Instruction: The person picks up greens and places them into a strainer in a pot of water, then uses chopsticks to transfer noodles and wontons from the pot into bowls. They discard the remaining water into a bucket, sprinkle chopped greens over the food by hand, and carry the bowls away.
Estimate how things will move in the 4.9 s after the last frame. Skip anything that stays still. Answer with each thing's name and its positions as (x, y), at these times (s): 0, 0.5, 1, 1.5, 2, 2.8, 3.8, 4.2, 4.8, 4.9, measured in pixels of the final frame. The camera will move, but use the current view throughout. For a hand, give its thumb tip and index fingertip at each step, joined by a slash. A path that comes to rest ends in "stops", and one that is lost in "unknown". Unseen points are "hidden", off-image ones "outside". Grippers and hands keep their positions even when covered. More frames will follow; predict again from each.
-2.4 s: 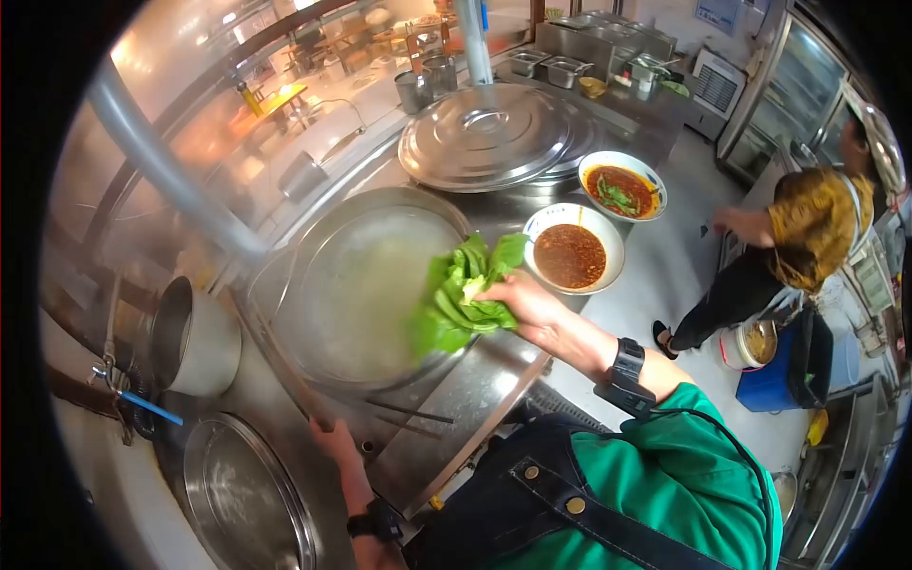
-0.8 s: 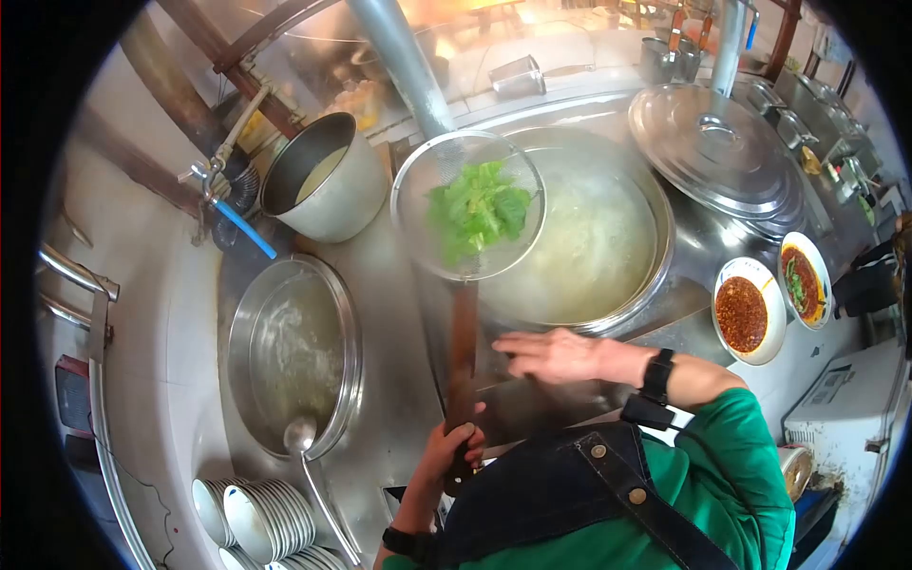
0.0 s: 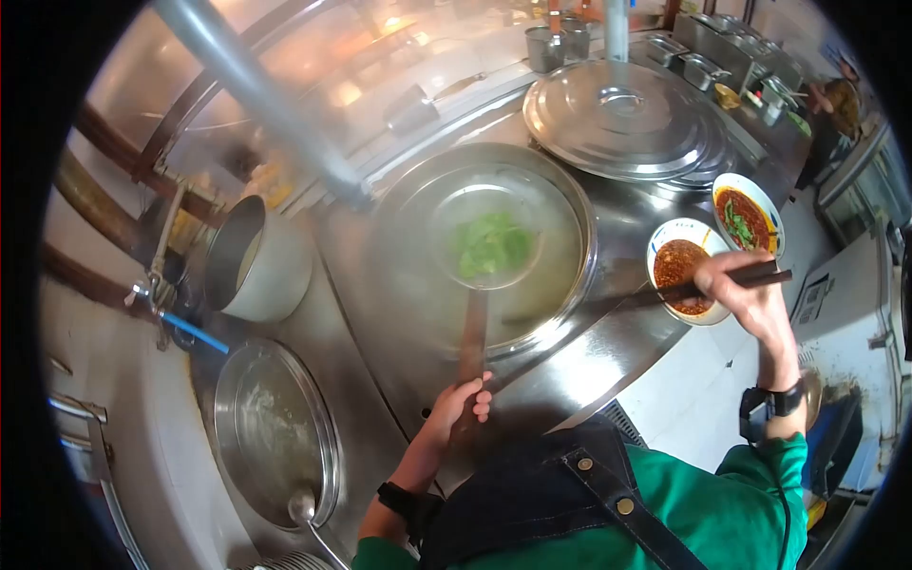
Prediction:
bunch of leafy greens: (490, 244) (503, 243) (513, 227) (503, 232) (505, 240) (508, 250) (488, 263) (475, 277) (482, 275) (489, 278)
mesh strainer with wooden handle: (484, 252) (513, 230) (510, 231) (501, 253) (505, 254) (510, 252) (475, 337) (449, 350) (485, 358) (503, 365)
pair of long dark chopsticks: (677, 292) (569, 265) (579, 248) (559, 265) (572, 269) (554, 275) (594, 291) (577, 286) (574, 267) (581, 263)
left hand: (479, 381)/(490, 376) (493, 351)/(505, 353) (487, 360)/(498, 360) (495, 361)/(508, 360) (492, 365)/(504, 366) (499, 351)/(513, 353) (481, 439)/(491, 424) (479, 443)/(491, 428) (493, 446)/(499, 430) (498, 450)/(504, 433)
right hand: (697, 279)/(690, 276) (587, 269)/(582, 263) (592, 254)/(590, 245) (577, 268)/(575, 261) (591, 275)/(586, 266) (573, 281)/(569, 274) (643, 302)/(637, 300) (622, 307)/(619, 295) (648, 287)/(641, 272) (656, 286)/(649, 269)

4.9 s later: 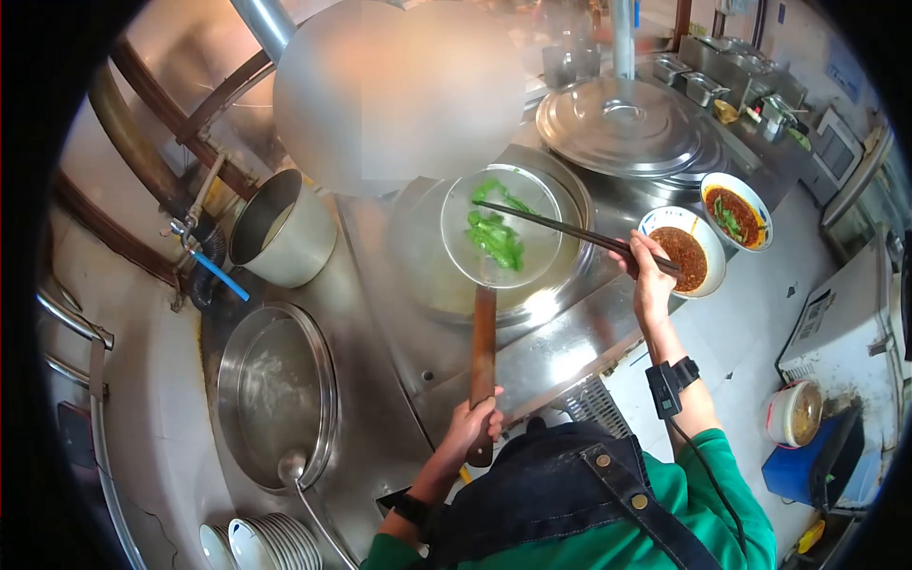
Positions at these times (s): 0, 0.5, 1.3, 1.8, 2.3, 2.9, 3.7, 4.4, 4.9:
bunch of leafy greens: (494, 232) (492, 232) (500, 236) (501, 233) (514, 226) (507, 225) (692, 159) (715, 186) (733, 215)
mesh strainer with wooden handle: (497, 247) (505, 246) (505, 247) (506, 247) (503, 247) (512, 235) (706, 165) (740, 158) (744, 151)
pair of long dark chopsticks: (576, 234) (591, 239) (633, 244) (619, 264) (673, 259) (781, 320) (800, 254) (804, 258) (807, 273)
left hand: (493, 400)/(500, 388) (514, 404)/(518, 392) (515, 404)/(521, 393) (515, 404)/(520, 391) (510, 406)/(518, 394) (510, 400)/(517, 389) (646, 311)/(644, 299) (675, 282)/(672, 284) (676, 278)/(672, 281)
right hand: (637, 243)/(632, 232) (651, 242)/(644, 235) (698, 256)/(690, 249) (657, 267)/(652, 258) (734, 275)/(729, 265) (817, 337)/(817, 322) (825, 275)/(822, 264) (822, 274)/(820, 265) (825, 290)/(824, 280)

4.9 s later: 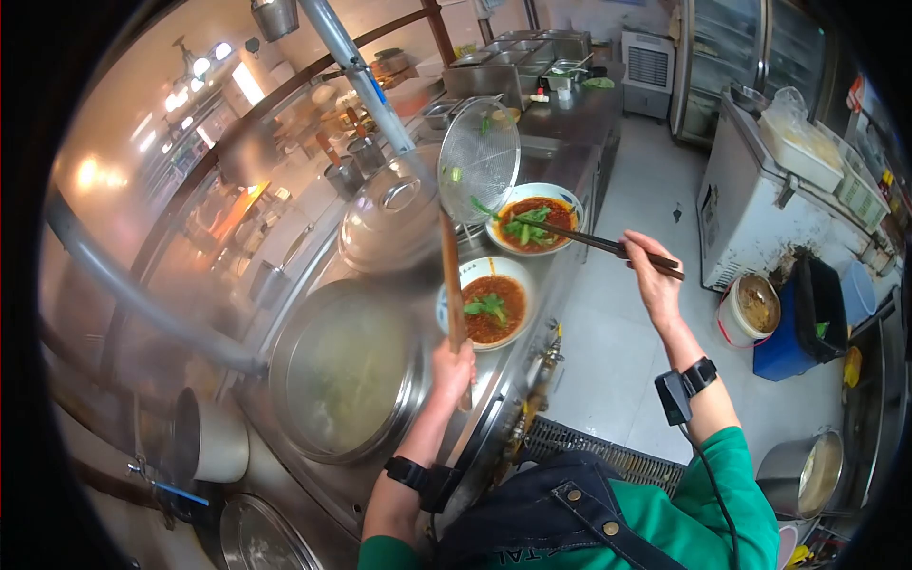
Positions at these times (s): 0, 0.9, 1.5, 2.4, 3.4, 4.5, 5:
mesh strainer with wooden handle: (472, 178) (389, 254) (415, 259) (255, 328) (199, 354) (200, 331) (181, 347)
pair of long dark chopsticks: (598, 244) (520, 286) (554, 315) (390, 363) (278, 332) (309, 312) (329, 306)
left hand: (468, 343)/(469, 347) (421, 447)/(422, 431) (417, 460)/(417, 449) (321, 508)/(342, 488) (269, 504)/(280, 481) (254, 507)/(262, 481) (244, 519)/(244, 493)
right hand: (632, 243)/(628, 232) (588, 284)/(580, 273) (626, 316)/(620, 303) (413, 339)/(412, 333) (288, 309)/(288, 284) (326, 294)/(326, 271) (353, 287)/(353, 258)

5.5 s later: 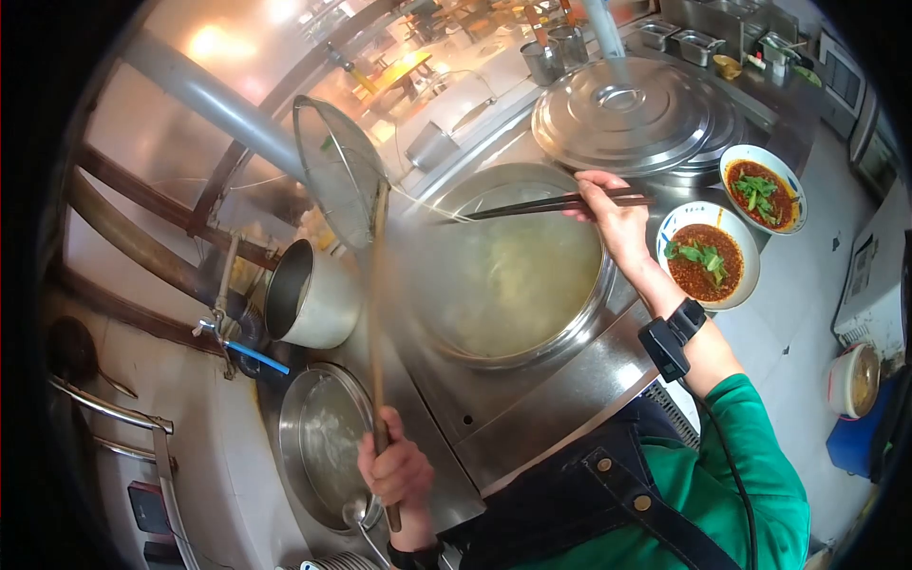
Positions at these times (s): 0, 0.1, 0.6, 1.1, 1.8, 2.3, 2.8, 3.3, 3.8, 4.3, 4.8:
mesh strainer with wooden handle: (346, 190) (336, 189) (316, 170) (391, 201) (387, 229) (360, 211) (384, 207) (330, 202) (460, 291) (490, 290) (496, 287)
pair of long dark chopsticks: (549, 205) (557, 211) (537, 178) (555, 106) (517, 215) (513, 195) (529, 219) (581, 235) (719, 318) (766, 397) (677, 360)
left hand: (367, 436)/(386, 407) (362, 430)/(381, 400) (344, 420)/(361, 386) (395, 426)/(422, 403) (399, 425)/(416, 404) (379, 417)/(397, 392) (392, 419)/(410, 394) (367, 420)/(384, 396) (471, 433)/(488, 424) (492, 438)/(507, 426) (504, 437)/(517, 424)
right hand: (586, 184)/(578, 178) (592, 190)/(585, 185) (602, 158)/(605, 127) (632, 122)/(628, 117) (533, 205)/(529, 193) (546, 186)/(545, 160) (532, 219)/(525, 208) (585, 236)/(580, 226) (774, 318)/(765, 309) (811, 414)/(801, 409) (673, 346)/(667, 357)

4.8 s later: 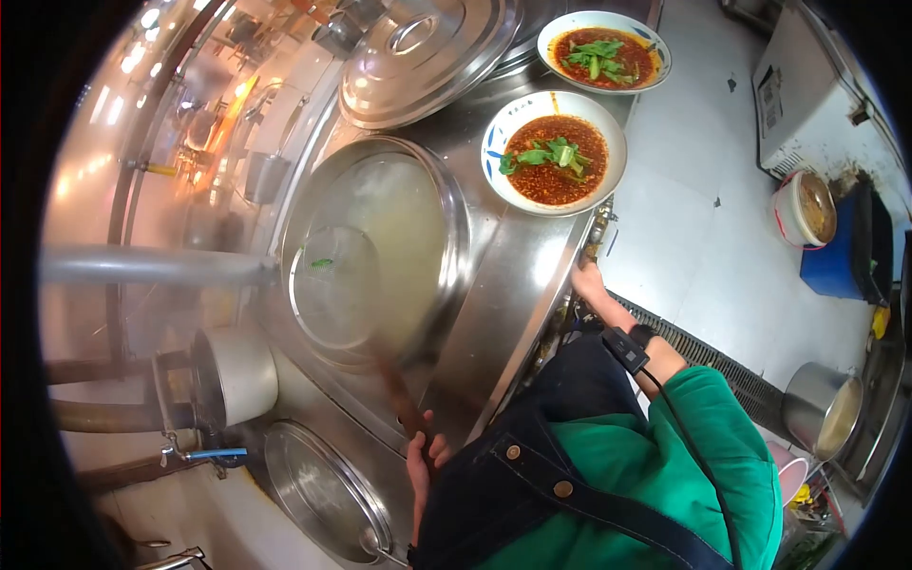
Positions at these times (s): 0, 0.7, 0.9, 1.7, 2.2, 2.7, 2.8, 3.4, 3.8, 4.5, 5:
mesh strainer with wooden handle: (341, 296) (353, 287) (353, 286) (179, 263) (172, 394) (189, 428) (187, 431) (199, 420) (195, 403) (219, 435) (215, 406)
pair of long dark chopsticks: (581, 271) (617, 296) (649, 324) (338, 337) (313, 414) (318, 433) (312, 436) hidden hidden hidden hidden
left hand: (419, 435)/(428, 416) (420, 429)/(429, 412) (422, 428)/(433, 416) (411, 533)/(396, 515) unknown
right hand: (569, 259)/(570, 271) (591, 280)/(593, 278) (577, 323)/(575, 313) (315, 370)/(317, 346) (324, 450)/(321, 432) (319, 451)/(320, 449) (317, 452)/(318, 452) (324, 456)/(323, 446) (313, 443)/(313, 428) (330, 440)/(334, 427) (340, 462)/(346, 451)

